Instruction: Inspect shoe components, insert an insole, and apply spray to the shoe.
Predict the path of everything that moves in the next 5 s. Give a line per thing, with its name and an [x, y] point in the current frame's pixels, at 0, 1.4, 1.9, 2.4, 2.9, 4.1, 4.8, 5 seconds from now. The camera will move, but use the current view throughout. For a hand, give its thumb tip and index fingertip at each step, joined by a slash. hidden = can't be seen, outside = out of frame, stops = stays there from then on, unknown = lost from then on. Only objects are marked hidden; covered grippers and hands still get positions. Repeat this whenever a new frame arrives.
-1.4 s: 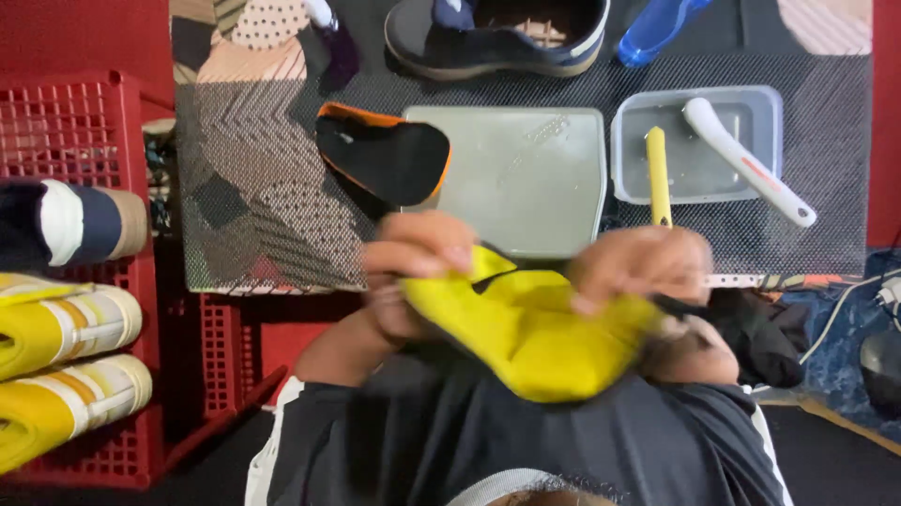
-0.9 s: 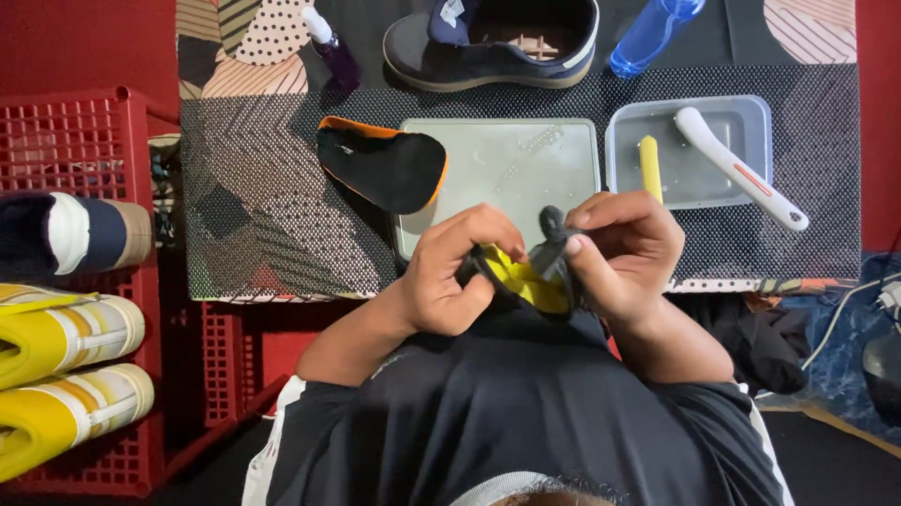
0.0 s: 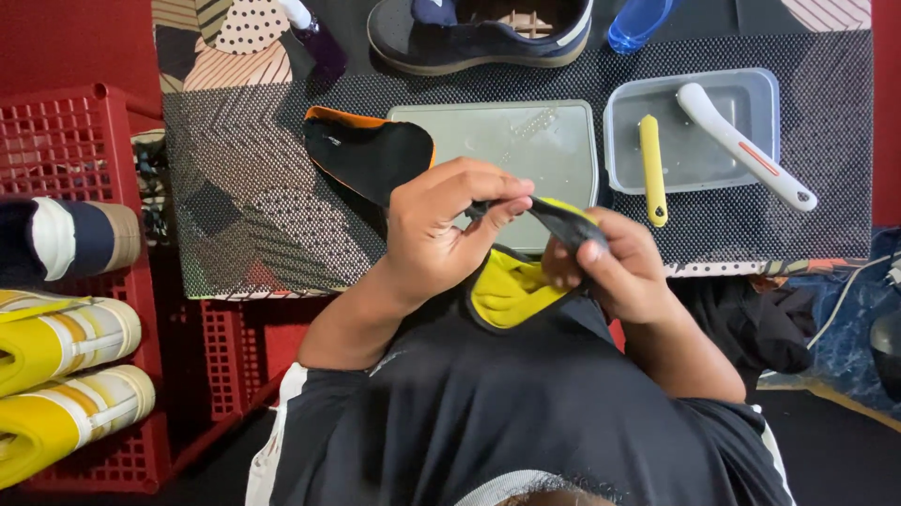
yellow and grey microfiber cloth: [524, 270] [678, 250] [684, 240] [693, 229] [703, 210] [717, 207] [668, 302] [593, 312]
left hand: [527, 196]/[527, 193] [684, 159]/[680, 154] [711, 138]/[704, 138] [734, 119]/[705, 130] [740, 87]/[710, 115] [778, 158]/[735, 105] [563, 286]/[559, 268] [520, 327]/[519, 307]
right hand: [577, 246]/[553, 254] [696, 180]/[683, 198] [724, 148]/[721, 171] [748, 121]/[728, 155] [724, 119]/[739, 144] [765, 145]/[753, 154] [778, 316]/[801, 309] [652, 343]/[746, 236]

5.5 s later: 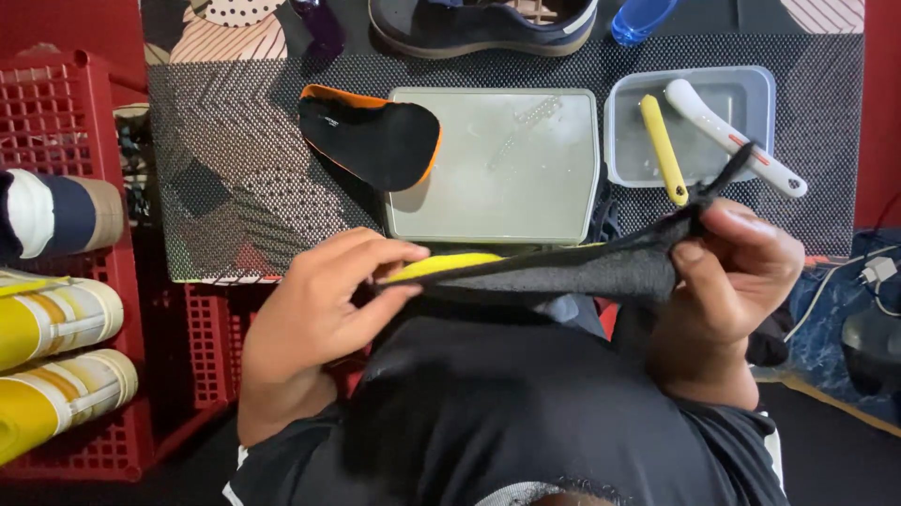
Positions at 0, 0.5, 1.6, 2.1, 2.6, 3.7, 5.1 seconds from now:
yellow and grey microfiber cloth: [563, 270] [495, 295] [576, 292] [516, 280] [513, 246] [537, 229] [550, 296]
left hand: [417, 285]/[423, 256] [300, 363]/[305, 351] [546, 271]/[546, 225] [486, 262]/[478, 242] [467, 229]/[470, 206] [431, 195]/[419, 171] [511, 264]/[477, 253]
right hand: [688, 253]/[726, 221] [735, 299]/[782, 298] [570, 250]/[592, 247] [613, 382]/[552, 328] [584, 269]/[596, 251] [670, 187]/[732, 184] [601, 273]/[658, 222]

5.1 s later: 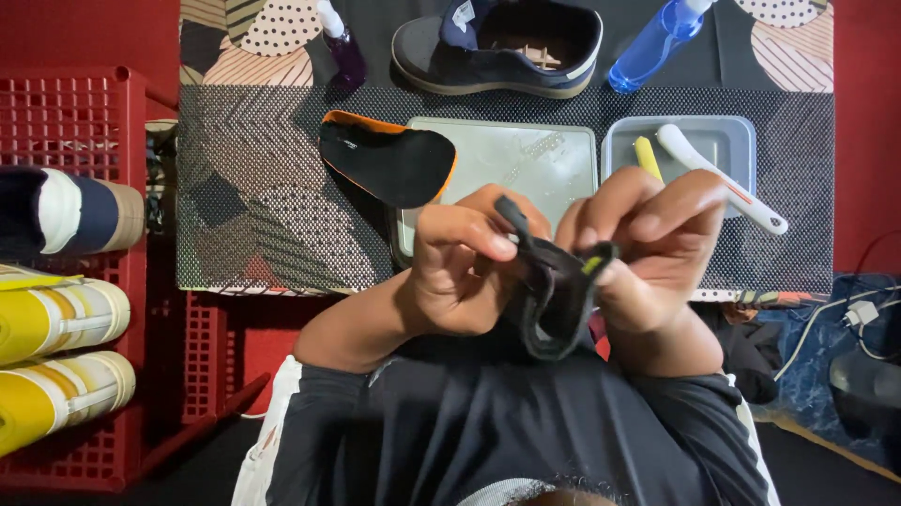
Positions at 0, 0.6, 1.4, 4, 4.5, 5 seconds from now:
yellow and grey microfiber cloth: [555, 292] [575, 260] [595, 234] [732, 315] [537, 239] [497, 215]
left hand: [520, 264]/[492, 250] [550, 255]/[563, 196] [567, 244]/[529, 172] [574, 331]/[564, 318] [409, 283]/[387, 274] [413, 278]/[397, 257]
right hand: [601, 272]/[650, 230] [613, 229]/[647, 213] [562, 259]/[653, 262] unknown

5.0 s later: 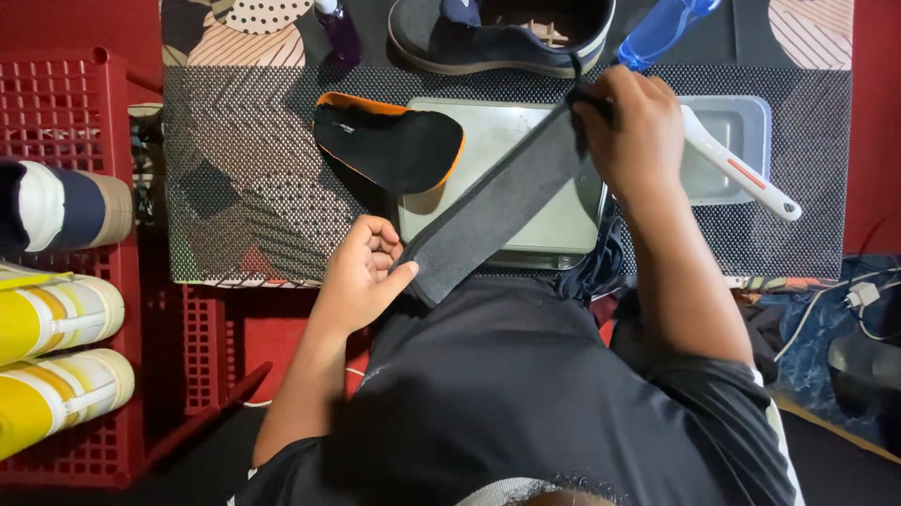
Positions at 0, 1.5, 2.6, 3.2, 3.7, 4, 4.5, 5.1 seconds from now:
yellow and grey microfiber cloth: [500, 200] [345, 281] [317, 212] stops
left hand: [412, 266]/[395, 244] [353, 318]/[330, 245] [319, 201]/[295, 176] [284, 194]/[284, 191] [358, 207]/[346, 194] [375, 211]/[363, 201] [380, 223]/[375, 211] [405, 235]/[404, 106]
right hand: [581, 105]/[602, 98] [355, 295]/[353, 244] [537, 267]/[530, 232] [594, 198]/[589, 197] [615, 176]/[619, 181] [529, 190]/[554, 148] [419, 236]/[461, 112] [427, 204]/[473, 109]

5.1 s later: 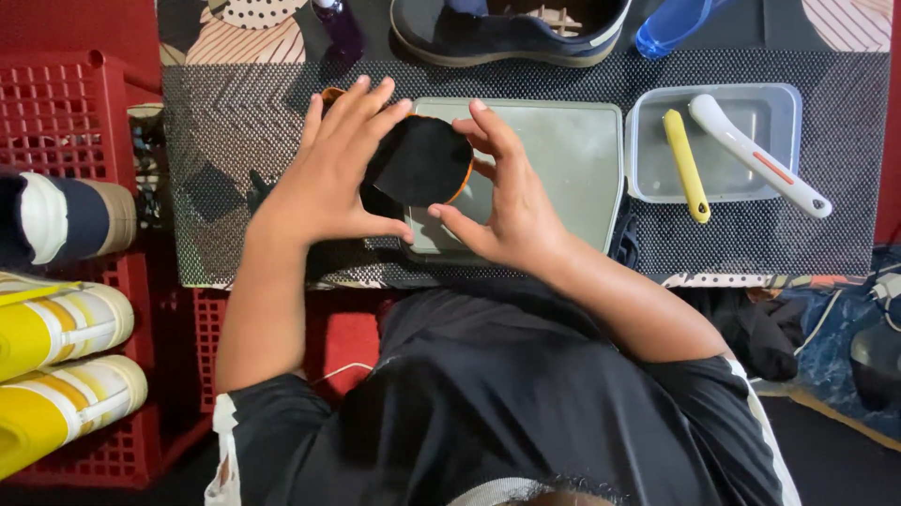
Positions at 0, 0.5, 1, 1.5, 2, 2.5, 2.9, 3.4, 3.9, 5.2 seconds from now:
black and orange insole: [398, 152] [395, 139] [564, 163] [525, 168] [500, 149] [493, 144] [481, 142] [432, 132] [405, 130] [433, 137]
dark navy shoelace bundle: [625, 246] [625, 246] [625, 246] [625, 246] [625, 246] [625, 246] [625, 246] [625, 246] [625, 246] [697, 312]
left hand: [410, 242]/[406, 108] [406, 207]/[379, 86] [511, 235]/[506, 158] [462, 185]/[570, 174] [447, 158]/[566, 142] [432, 149]/[547, 126] [415, 143]/[537, 119] [368, 144]/[474, 89] [359, 150]/[446, 103] [388, 152]/[474, 110]
right hand: [432, 212]/[479, 113] [466, 230]/[546, 111] [595, 211]/[557, 168] [682, 203]/[603, 103] [559, 270]/[539, 198] [560, 281]/[534, 200] [560, 325]/[522, 246] [659, 235]/[659, 229] [597, 304]/[634, 218] [734, 351]/[734, 302]

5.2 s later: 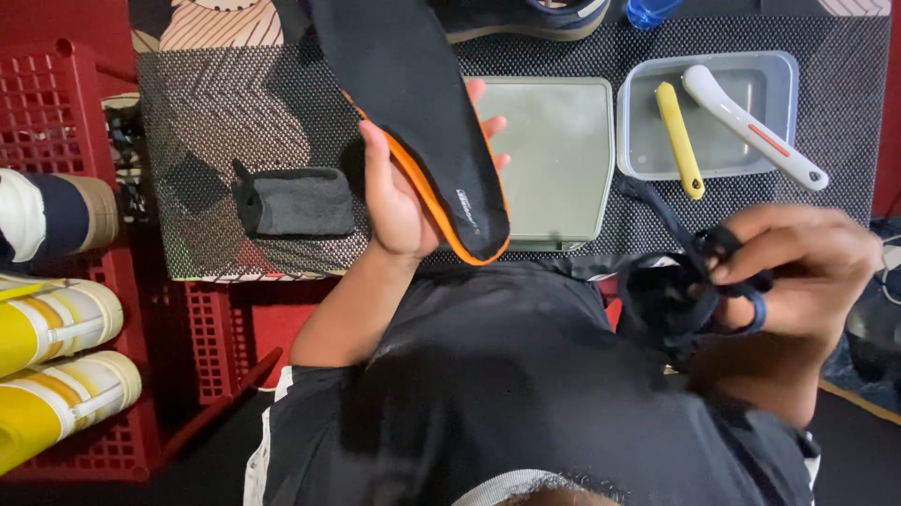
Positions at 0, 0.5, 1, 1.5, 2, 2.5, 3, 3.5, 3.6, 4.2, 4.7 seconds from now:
black and orange insole: [415, 112] [480, 132] [450, 116] [388, 100] [362, 104] outside [327, 53] [240, 56] [247, 65] [241, 76] [223, 92]
dark navy shoelace bundle: [683, 281] [501, 87] [458, 116] [418, 93] [395, 91] outside [352, 39] [257, 49] [262, 57] [267, 71] [252, 88]
left hand: [364, 127]/[454, 81] [415, 122]/[509, 106] [404, 109]/[499, 93] [376, 101]/[426, 78] [337, 110]/[380, 79] [331, 119]/[311, 82] [182, 107]/[203, 67] [96, 83]/[131, 61] [124, 81]/[149, 69] [152, 89]/[136, 62] [133, 109]/[103, 82]
right hand: [723, 320]/[724, 271] [505, 96]/[530, 93] [491, 136]/[492, 131] [453, 235]/[468, 99] [478, 170]/[442, 49] [543, 59]/outside [419, 91]/outside [334, 115]/[254, 9] [335, 124]/[259, 20] [343, 139]/[288, 41] [341, 128]/[294, 83]

